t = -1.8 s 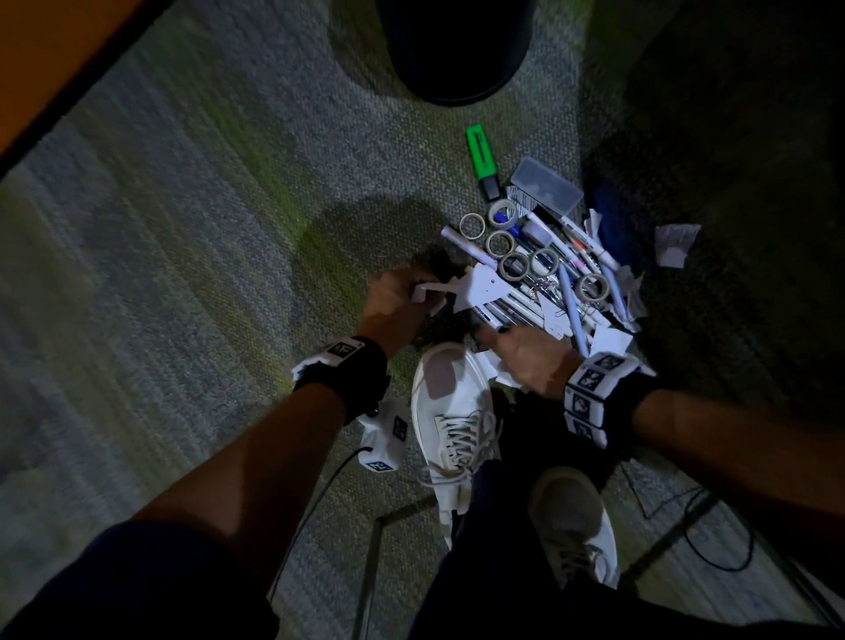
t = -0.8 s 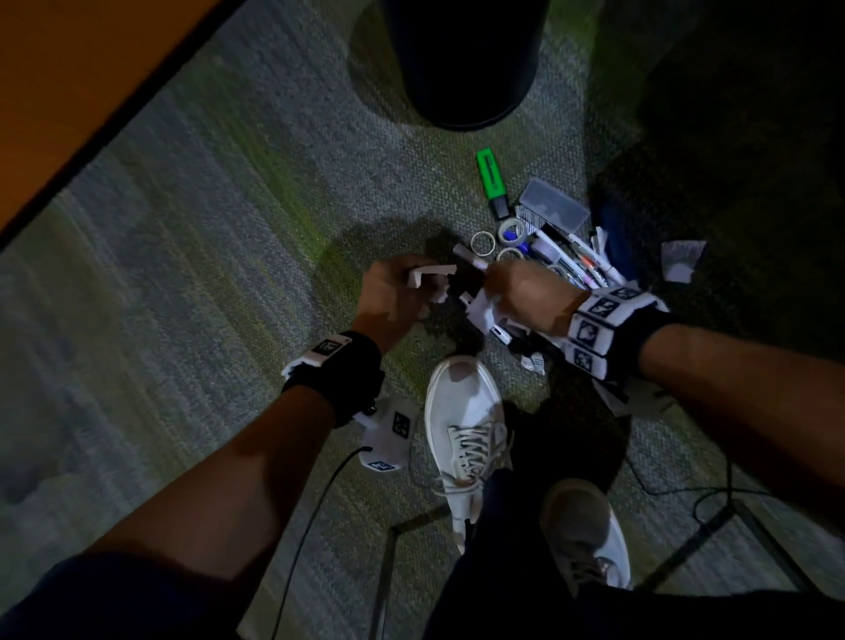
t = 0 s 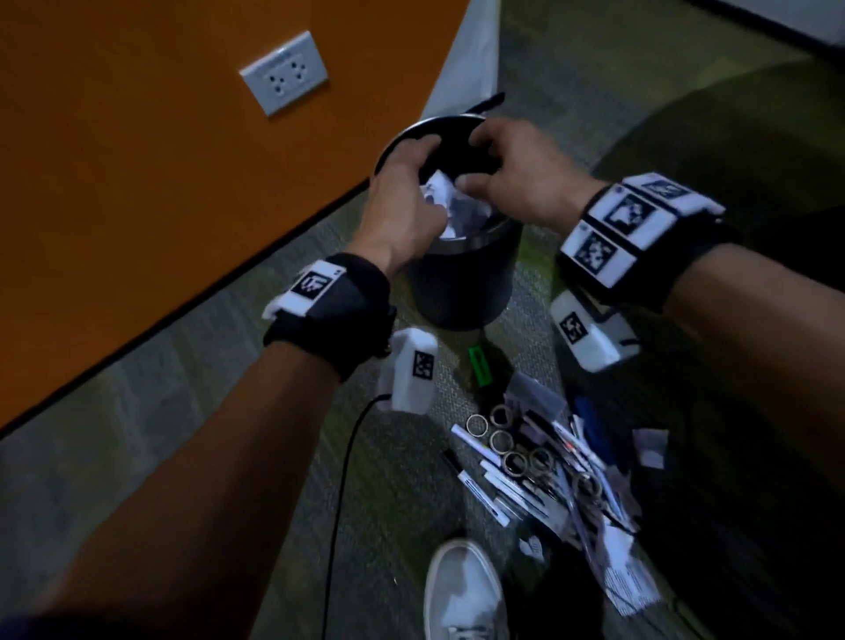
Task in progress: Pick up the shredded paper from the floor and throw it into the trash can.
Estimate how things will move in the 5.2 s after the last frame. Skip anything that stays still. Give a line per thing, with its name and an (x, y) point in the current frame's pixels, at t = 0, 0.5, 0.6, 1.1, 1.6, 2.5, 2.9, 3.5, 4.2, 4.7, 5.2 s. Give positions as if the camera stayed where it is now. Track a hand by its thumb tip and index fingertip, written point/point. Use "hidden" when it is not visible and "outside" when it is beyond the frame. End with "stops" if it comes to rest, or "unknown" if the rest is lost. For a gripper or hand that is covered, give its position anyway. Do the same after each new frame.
handful of torn paper: hidden hidden hidden hidden (573, 522) (558, 510) (554, 514) (604, 548) (616, 535) (599, 456) (607, 451)
printed paper piece: (630, 585) (630, 585) (630, 585) (630, 585) (629, 578) (653, 549) (655, 543) (647, 550) (651, 533) (687, 495) (676, 486)
left hand: (439, 204)/(438, 143) (523, 467)/(536, 473) (538, 513)/(544, 520) (536, 553)/(541, 535) (562, 529)/(570, 520) (543, 499)/(543, 505) (543, 500)/(547, 506) (589, 537)/(591, 546) (614, 543)/(606, 545) (604, 463)/(597, 445) (636, 448)/(627, 421)
right hand: (458, 177)/(472, 144) (594, 480)/(587, 489) (601, 525)/(594, 535) (630, 573)/(658, 578) (629, 571)/(634, 564) (644, 522)/(641, 516) (642, 510)/(643, 468) (646, 530)/(636, 518) (646, 505)/(646, 507) (684, 459)/(688, 452) (665, 447)/(668, 428)

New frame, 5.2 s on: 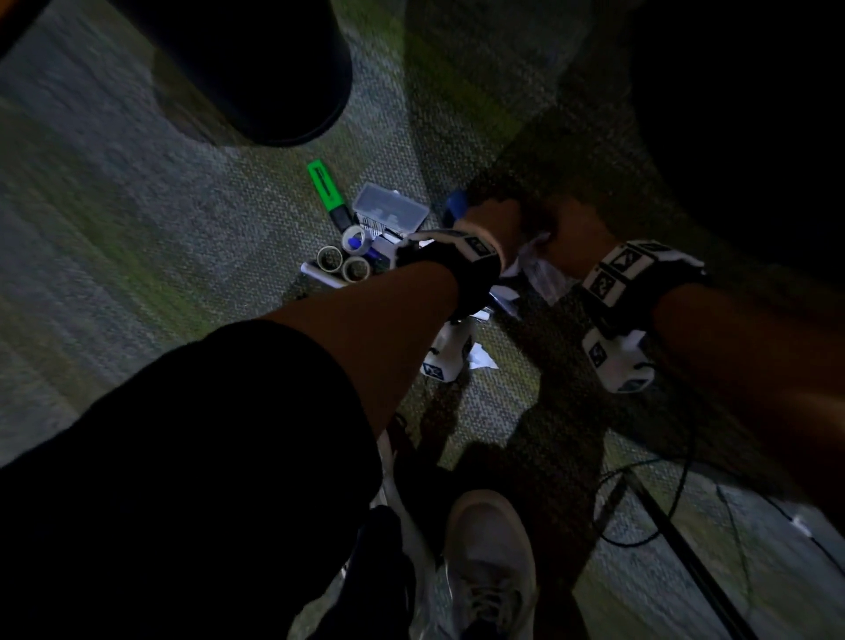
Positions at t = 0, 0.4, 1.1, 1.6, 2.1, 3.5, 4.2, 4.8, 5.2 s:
handful of torn paper: (469, 253) (477, 248) (381, 340) (377, 369) (398, 343) (355, 222) outside hidden hidden
crumpled paper scraps: (535, 257) (534, 303) (479, 373) (501, 307) (491, 303) (437, 216) outside hidden hidden
printed paper piece: (548, 278) (555, 332) (490, 400) (524, 335) (514, 335) (442, 295) stops
left hand: (507, 248)/(500, 221) (483, 243)/(461, 239) (385, 330)/(381, 329) (376, 368)/(385, 368) (390, 346)/(407, 327) (345, 213)/(348, 215) outside (340, 158)/(361, 161) (384, 255)/(403, 180)
right hand: (540, 242)/(545, 221) (538, 299)/(547, 293) (487, 365)/(483, 363) (510, 306)/(518, 275) (501, 302)/(512, 294) (446, 216)/(460, 225) outside (463, 153)/(467, 167) (446, 245)/(432, 225)

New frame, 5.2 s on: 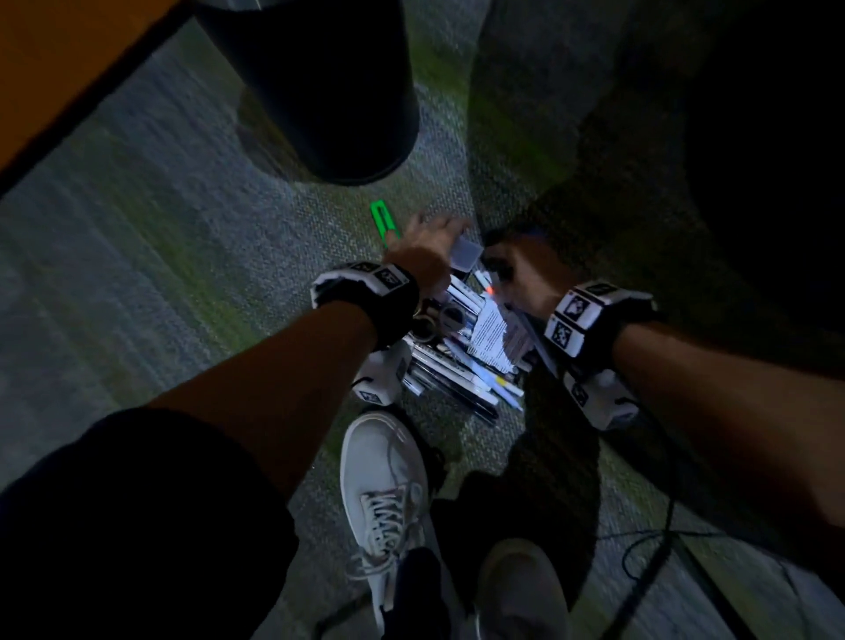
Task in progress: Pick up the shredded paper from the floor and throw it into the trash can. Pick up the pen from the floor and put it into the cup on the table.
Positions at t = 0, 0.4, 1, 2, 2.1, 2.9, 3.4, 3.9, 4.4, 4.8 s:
printed paper piece: (494, 335) (494, 335) (496, 334) (507, 329) (502, 334) (530, 282) (552, 242) outside hidden hidden
small paper scrap: hidden hidden hidden hidden hidden (406, 264) (400, 224) outside hidden hidden
clear plastic box: (462, 252) (433, 265) (447, 269) (442, 310) (440, 314) (399, 308) stops
left hand: (438, 293)/(462, 224) (413, 289)/(416, 267) (447, 243)/(439, 253) (468, 272)/(436, 264) (454, 279)/(436, 274) (409, 275)/(394, 269) (395, 213)/(389, 213) outside (286, 76)/(296, 114) (398, 333)/(383, 346)
right hand: (498, 288)/(486, 268) (499, 288)/(490, 288) (494, 337)/(524, 331) (516, 316)/(520, 315) (507, 324)/(500, 318) (495, 301)/(477, 296) (567, 241)/(576, 242) outside outside (497, 344)/(494, 347)

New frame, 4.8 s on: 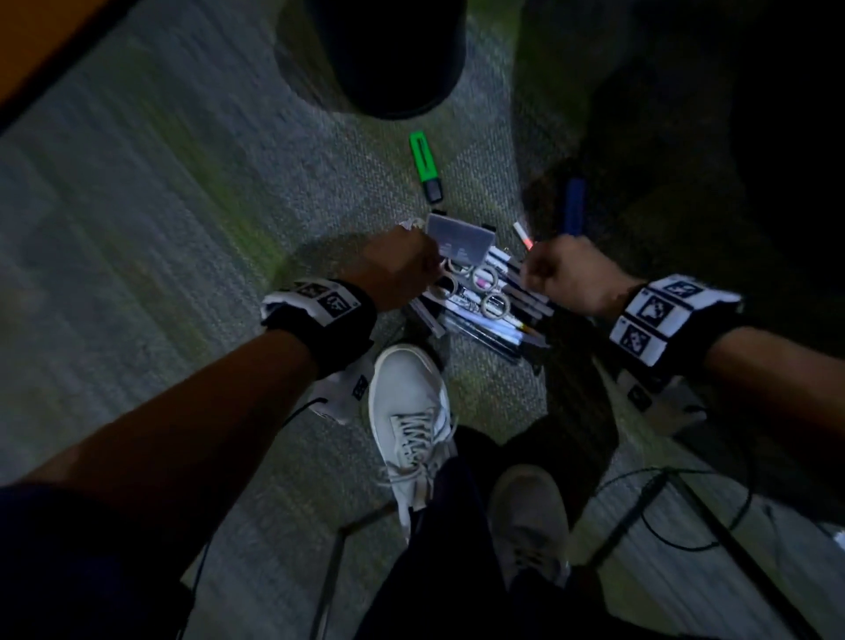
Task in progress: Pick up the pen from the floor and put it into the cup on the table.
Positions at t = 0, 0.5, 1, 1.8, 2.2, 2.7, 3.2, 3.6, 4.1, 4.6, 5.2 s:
bunch of white pens and a black-capped marker: (462, 303) (462, 303) (462, 303) (478, 291) (489, 296) (464, 248) (442, 215) (445, 250) (432, 212) hidden hidden
bunch of white and pale blue pens: (522, 290) (509, 275) (504, 264) (572, 253) (560, 252) (548, 243) (512, 280) (530, 281) (574, 278) outside hidden
left hand: (439, 264)/(421, 278) (431, 296)/(423, 306) (464, 293)/(453, 298) (449, 308)/(458, 302) (470, 291)/(456, 302) (464, 268)/(464, 261) (444, 236)/(421, 235) (432, 255)/(436, 248) (443, 229)/(422, 230) unknown
right hand: (532, 282)/(528, 285) (500, 282)/(522, 293) (506, 284)/(518, 281) (560, 274)/(556, 275) (548, 277)/(550, 274) (539, 273)/(542, 267) (514, 323)/(539, 294) (531, 307)/(543, 306) (558, 302)/(551, 304) outside unknown

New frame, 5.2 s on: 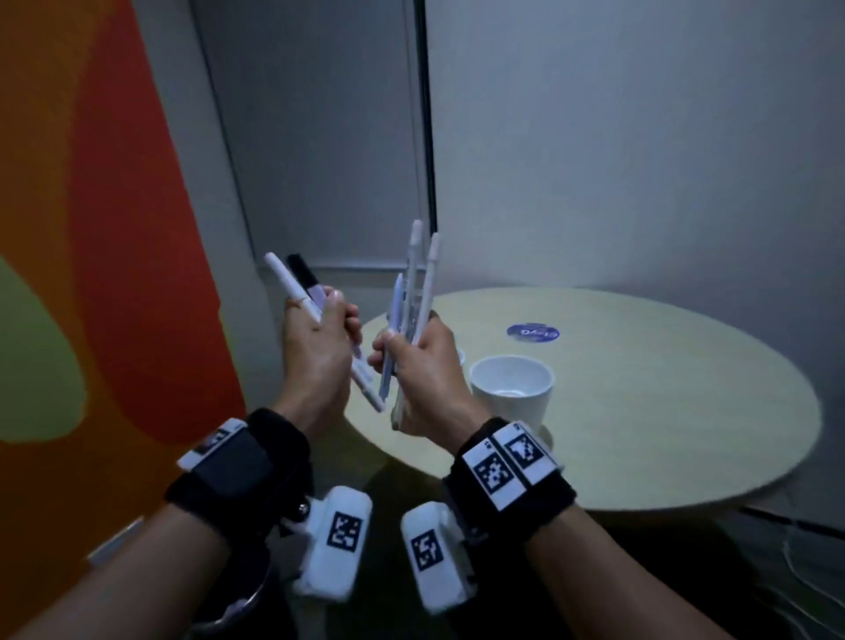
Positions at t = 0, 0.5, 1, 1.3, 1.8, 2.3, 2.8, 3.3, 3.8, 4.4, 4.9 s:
bunch of white pens and a black-capped marker: (323, 321) (474, 308) (503, 368) stops
bunch of white and pale blue pens: (411, 321) (565, 302) (531, 370) stops
left hand: (331, 294)/(337, 301) (464, 291)/(462, 296) (498, 321)/(474, 305) (424, 301)/(418, 293) (238, 569)/(259, 566) outside outside outside outside outside outside
right hand: (388, 335)/(390, 331) (520, 320)/(523, 316) (518, 316)/(526, 305) (467, 293)/(457, 282) (268, 567)/(262, 570) outside outside outside outside outside outside

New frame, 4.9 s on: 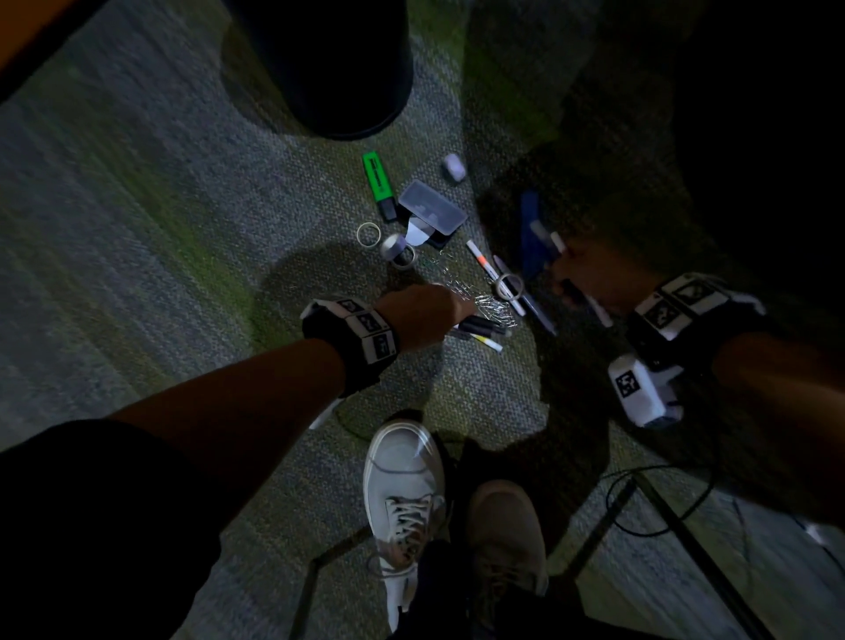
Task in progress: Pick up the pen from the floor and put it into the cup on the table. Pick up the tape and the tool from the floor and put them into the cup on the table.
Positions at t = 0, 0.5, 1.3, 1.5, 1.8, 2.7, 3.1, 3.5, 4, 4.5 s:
bunch of black and white pens: (473, 329) (471, 322) (404, 228) (396, 222) (394, 168) hidden hidden hidden hidden hidden
bunch of blue, pink and orange pens: (565, 268) (530, 283) (465, 254) (487, 246) (554, 203) hidden hidden hidden hidden hidden
left hand: (444, 316)/(456, 321) (444, 320)/(453, 311) (433, 247)/(427, 228) (420, 236)/(420, 216) (428, 173)/(434, 160) unknown
right hand: (554, 267)/(552, 274) (522, 307)/(536, 305) (465, 270)/(477, 261) (474, 261)/(484, 255) (519, 198)/(524, 208) unknown

